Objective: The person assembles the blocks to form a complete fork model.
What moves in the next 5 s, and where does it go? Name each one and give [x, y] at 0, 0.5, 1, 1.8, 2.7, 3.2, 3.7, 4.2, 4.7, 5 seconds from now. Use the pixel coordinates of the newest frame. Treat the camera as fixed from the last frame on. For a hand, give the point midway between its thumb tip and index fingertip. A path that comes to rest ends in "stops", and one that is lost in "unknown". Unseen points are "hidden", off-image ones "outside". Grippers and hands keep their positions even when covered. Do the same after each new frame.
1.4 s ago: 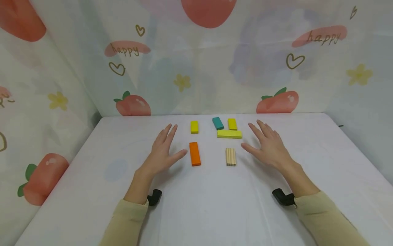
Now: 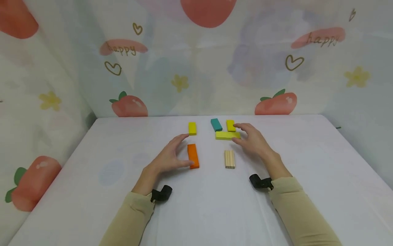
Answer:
long orange block: [193, 156] [193, 156] [193, 156] [194, 156] [201, 154] [207, 155] [211, 156] stops
long yellow block: [228, 135] [228, 135] [228, 136] [227, 136] [220, 134] [215, 135] [211, 137] stops
left hand: [198, 148] [200, 155] [200, 157] [201, 157] [209, 155] [215, 156] [219, 157] stops
right hand: [240, 132] [239, 136] [240, 137] [240, 137] [234, 135] [227, 135] [224, 137] stops

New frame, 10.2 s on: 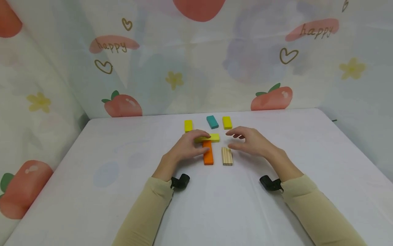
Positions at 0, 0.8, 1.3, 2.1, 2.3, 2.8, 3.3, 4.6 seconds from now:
striped natural wood block: [227, 156] [227, 156] [227, 156] [226, 155] [225, 155] [221, 156] [217, 162] [212, 173]
right hand: [234, 141] [231, 156] [232, 157] [232, 155] [231, 155] [227, 159] [223, 164] [218, 175]

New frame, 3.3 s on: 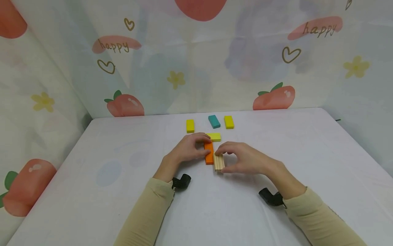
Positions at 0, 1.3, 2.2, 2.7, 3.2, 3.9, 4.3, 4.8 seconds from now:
striped natural wood block: [219, 161] [213, 173] [213, 176] [212, 175] stops
right hand: [224, 163] [220, 175] [220, 178] [219, 176] stops

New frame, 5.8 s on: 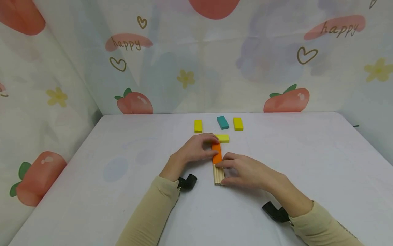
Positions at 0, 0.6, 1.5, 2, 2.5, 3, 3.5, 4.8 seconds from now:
right hand: [226, 176] [227, 176] [225, 174] [232, 152] [237, 133] [242, 124] stops

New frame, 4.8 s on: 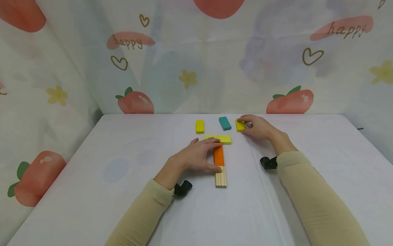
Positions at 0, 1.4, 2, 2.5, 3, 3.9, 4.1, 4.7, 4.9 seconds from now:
short yellow block: [240, 125] [235, 128] [231, 129] [230, 129] stops
right hand: [246, 126] [241, 128] [238, 130] [237, 130] [236, 131] [237, 131] [237, 131] [234, 121] [230, 121]

